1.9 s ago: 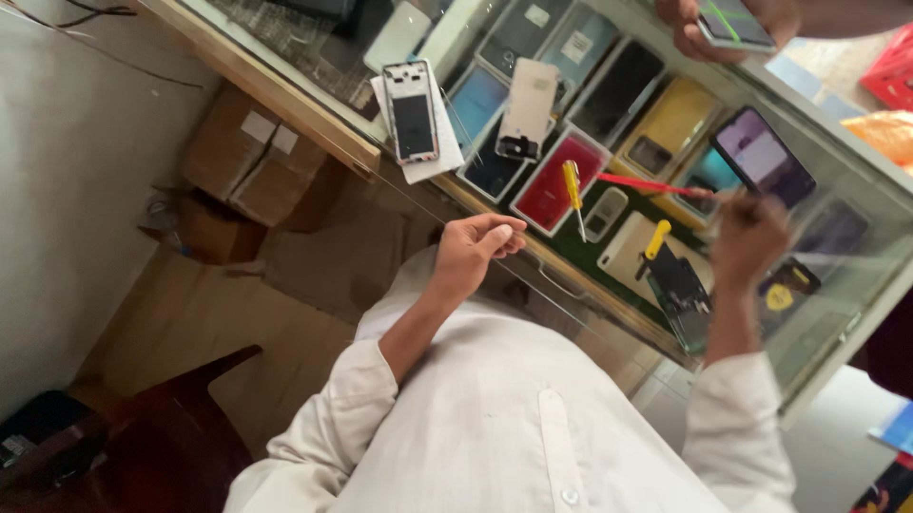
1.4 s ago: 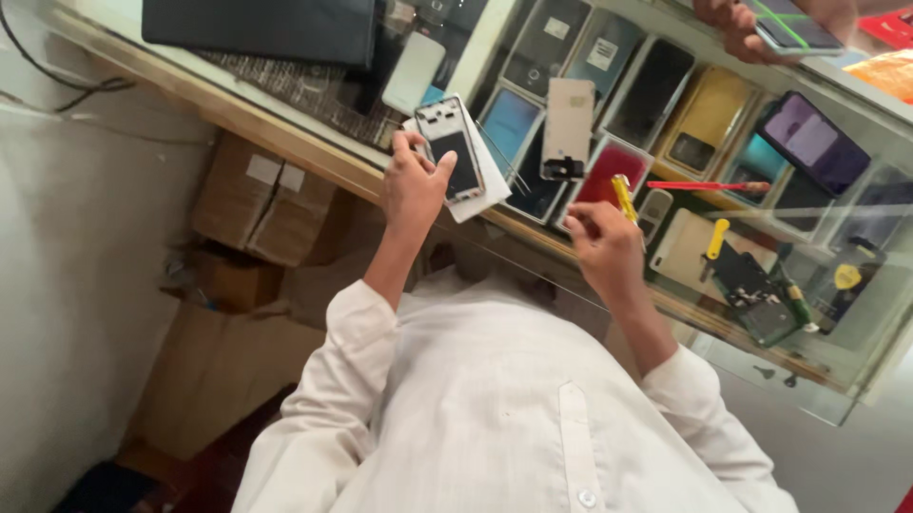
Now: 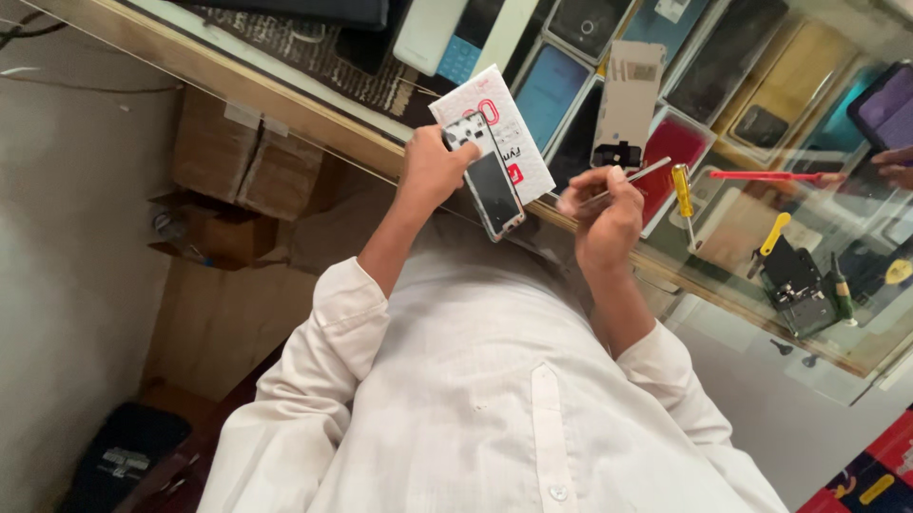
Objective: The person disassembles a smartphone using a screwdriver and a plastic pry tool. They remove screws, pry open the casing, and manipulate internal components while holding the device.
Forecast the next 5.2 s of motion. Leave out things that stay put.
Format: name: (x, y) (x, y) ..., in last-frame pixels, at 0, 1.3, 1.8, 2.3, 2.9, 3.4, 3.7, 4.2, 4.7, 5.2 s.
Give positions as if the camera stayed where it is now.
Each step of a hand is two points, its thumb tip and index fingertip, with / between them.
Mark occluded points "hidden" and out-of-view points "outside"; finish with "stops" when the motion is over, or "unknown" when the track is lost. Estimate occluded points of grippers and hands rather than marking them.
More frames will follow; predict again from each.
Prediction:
opened smartphone chassis: (484, 177) (471, 200) (470, 194) (467, 200) (471, 202) (474, 202) (474, 200) (479, 200) stops
white packet with red OG lettering: (496, 138) (490, 123) (484, 116) (481, 121) (488, 124) (490, 126) (491, 122) (494, 118) stops
metal tweezers: (622, 182) (525, 103) (485, 101) (462, 109) (494, 113) (516, 118) (526, 121) (538, 137) (554, 160) (546, 166)
left hand: (476, 147)/(471, 148) (479, 168)/(481, 182) (479, 167)/(476, 181) (479, 168)/(474, 180) (482, 171)/(476, 182) (481, 168)/(478, 179) (480, 165)/(477, 178) (485, 159)/(480, 169) stops
right hand: (621, 173)/(581, 189) (518, 165)/(524, 160) (506, 166)/(516, 165) (506, 166)/(513, 166) (511, 169)/(517, 169) stops

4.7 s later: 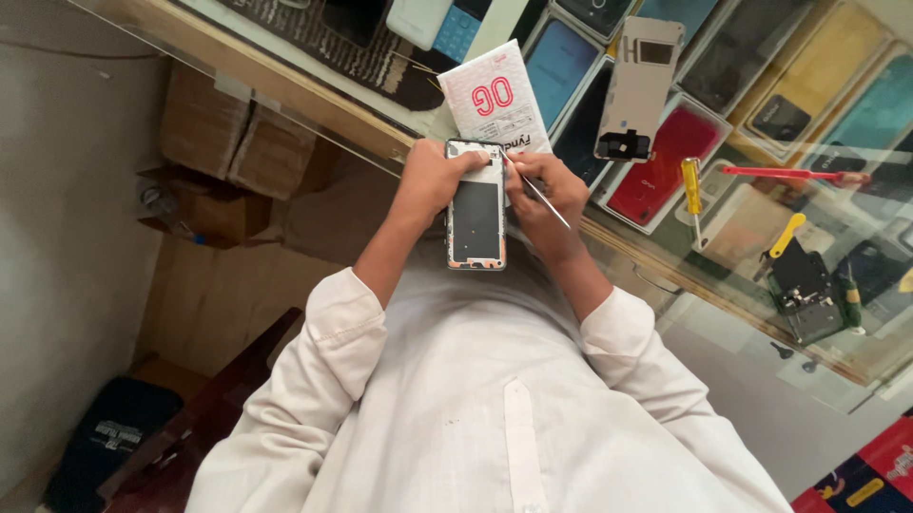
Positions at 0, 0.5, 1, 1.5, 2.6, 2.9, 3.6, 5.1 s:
opened smartphone chassis: (475, 205) (477, 205) (480, 204) (482, 203) (746, 355) (780, 365) (615, 286) (505, 214)
white packet with red OG lettering: (496, 114) (499, 116) (498, 112) (503, 113) (542, 143) (542, 143) (539, 143) (499, 161)
metal tweezers: (538, 191) (530, 197) (521, 192) (532, 189) (849, 320) (898, 342) (688, 272) outside
left hand: (488, 156)/(479, 165) (487, 155)/(477, 165) (487, 151)/(479, 159) (491, 152)/(486, 160) (816, 327)/(782, 313) (847, 334)/(819, 318) (616, 236)/(612, 224) (513, 173)/(510, 162)
right hand: (511, 166)/(518, 163) (507, 167)/(518, 166) (501, 166)/(513, 164) (509, 163)/(518, 160) (838, 296)/(821, 301) (885, 323)/(896, 311) (666, 278)/(666, 275) outside

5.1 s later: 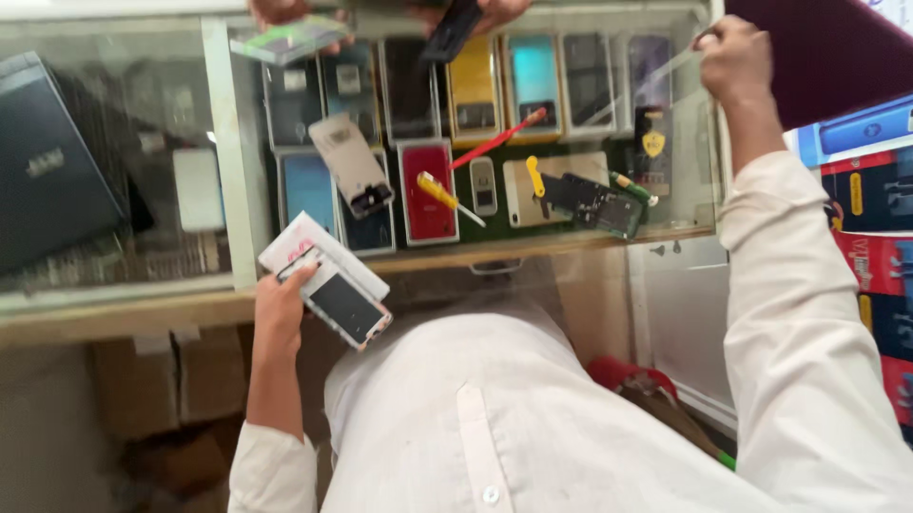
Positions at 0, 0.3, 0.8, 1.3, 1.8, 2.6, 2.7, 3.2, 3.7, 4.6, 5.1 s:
opened smartphone chassis: (335, 296) (302, 277) (318, 279) (318, 278) (317, 277) (321, 275) (321, 274) (317, 273) (317, 274) (260, 303) (263, 305)
white packet with red OG lettering: (325, 264) (333, 270) (340, 270) (338, 268) (338, 266) (344, 263) (343, 261) (340, 261) (341, 260) (285, 287) (286, 288)
metal tweezers: (709, 37) (666, 54) (597, 56) (529, 50) (481, 75) (401, 86) (403, 86) (330, 70) (226, 97) (268, 223) (349, 264)
left hand: (313, 264)/(314, 258) (278, 241)/(282, 246) (297, 240)/(300, 249) (296, 239)/(299, 245) (297, 238)/(300, 245) (297, 234)/(303, 245) (297, 235)/(302, 247) (295, 232)/(302, 242) (292, 233)/(300, 240) (221, 276)/(230, 282) (226, 279)/(233, 286)
right hand: (691, 27)/(685, 30) (654, 53)/(654, 56) (586, 54)/(591, 52) (530, 57)/(523, 61) (467, 70)/(470, 65) (399, 90)/(408, 88) (400, 90)/(407, 86) (336, 86)/(344, 83) (230, 93)/(233, 88) (280, 224)/(289, 220) (366, 269)/(355, 245)

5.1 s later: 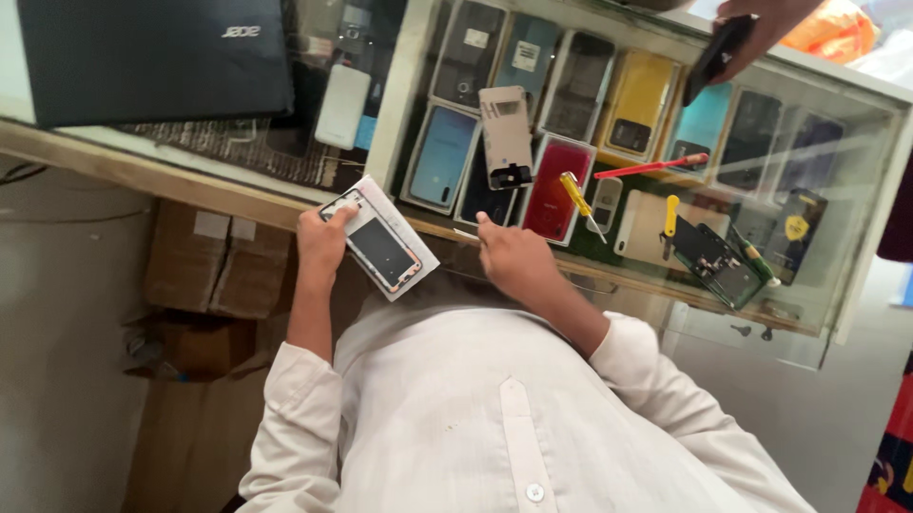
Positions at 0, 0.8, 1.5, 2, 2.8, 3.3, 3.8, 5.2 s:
opened smartphone chassis: (372, 241) (416, 232) (417, 232) (421, 233) (423, 232) (422, 230) (411, 230) (435, 257)
white packet with red OG lettering: (387, 232) (431, 228) (433, 229) (435, 229) (436, 226) (435, 228) (429, 227) (448, 230)
metal tweezers: (469, 235) (534, 235) (535, 247) (565, 195) (706, 172) (756, 205) (568, 231) (514, 246)
yellow-handled screwdriver: (581, 202) (581, 202) (581, 202) (565, 203) (716, 180) (746, 212) stops
red-handled brush: (651, 167) (651, 167) (651, 167) (651, 167) (688, 156) (730, 185) (740, 190) (740, 190)
left hand: (353, 205)/(352, 213) (400, 199)/(401, 204) (405, 198)/(405, 204) (406, 198)/(405, 202) (411, 192)/(411, 199) (408, 192)/(410, 200) (386, 198)/(391, 199) (426, 224)/(427, 224)
right hand: (485, 246)/(480, 220) (544, 251)/(547, 228) (547, 261)/(547, 240) (569, 211)/(578, 198) (709, 174)/(711, 165) (731, 215)/(759, 197) (561, 235)/(568, 226) (509, 242)/(513, 236)

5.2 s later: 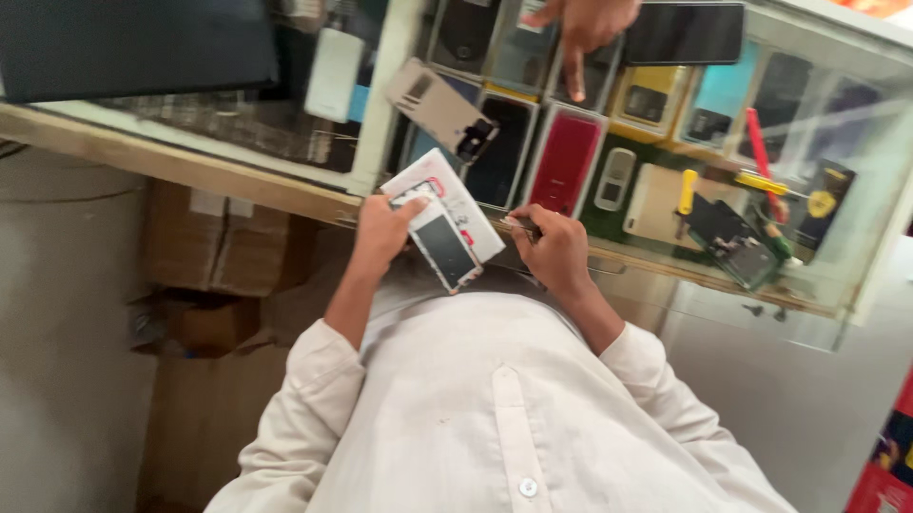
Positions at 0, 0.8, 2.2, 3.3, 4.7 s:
opened smartphone chassis: (437, 237) (444, 245) (446, 250) (419, 239) (421, 210)
metal tweezers: (519, 225) (531, 202) (592, 238) (642, 229) (618, 214)
left hand: (427, 202)/(427, 202) (415, 196)/(427, 206) (437, 227)/(437, 208) (408, 220)/(410, 210) (416, 193)/(416, 194)
right hand: (514, 221)/(519, 214) (508, 205)/(506, 212) (569, 224)/(565, 190) (652, 207)/(643, 183) (665, 195)/(614, 199)

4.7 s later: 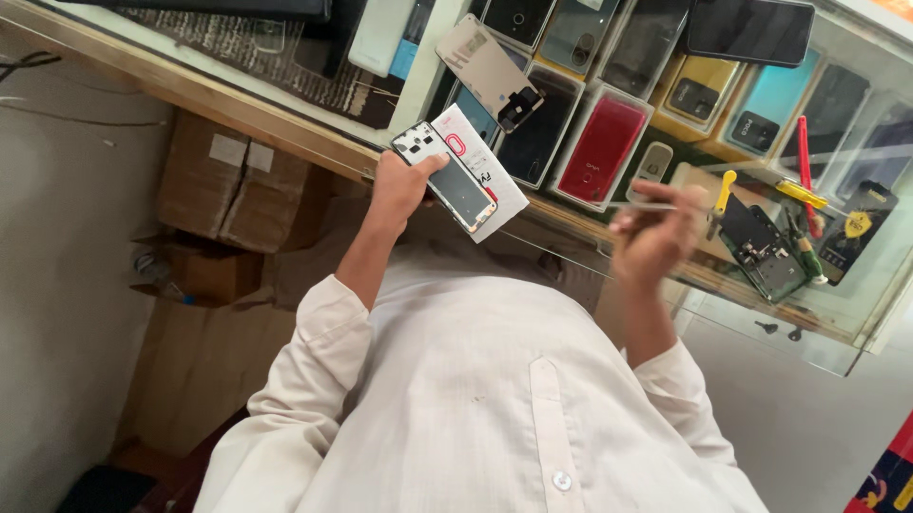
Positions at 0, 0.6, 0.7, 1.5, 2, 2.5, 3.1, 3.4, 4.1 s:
opened smartphone chassis: (447, 177) (449, 179) (450, 177) (462, 192) (467, 179) (495, 189) (568, 236) (540, 252) (559, 241)
white packet with red OG lettering: (471, 168) (467, 165) (466, 165) (464, 168) (469, 162) (509, 171) (580, 201) (565, 210) (583, 214)
metal tweezers: (649, 207) (525, 218) (521, 222) (539, 219) (539, 212) (620, 213) (673, 268) (642, 275) (649, 273)
left hand: (445, 158)/(444, 160) (451, 166)/(443, 165) (452, 175)/(446, 179) (473, 202)/(469, 221) (478, 190)/(473, 204) (500, 192)/(507, 198) (582, 239)/(572, 218) (553, 226)/(549, 226) (567, 213)/(562, 214)
right hand: (702, 193)/(648, 191) (501, 203)/(508, 202) (501, 205)/(507, 204) (511, 200)/(505, 193) (515, 198)/(504, 190) (588, 202)/(578, 187) (600, 265)/(623, 239) (580, 273)/(605, 252) (603, 255)/(619, 250)

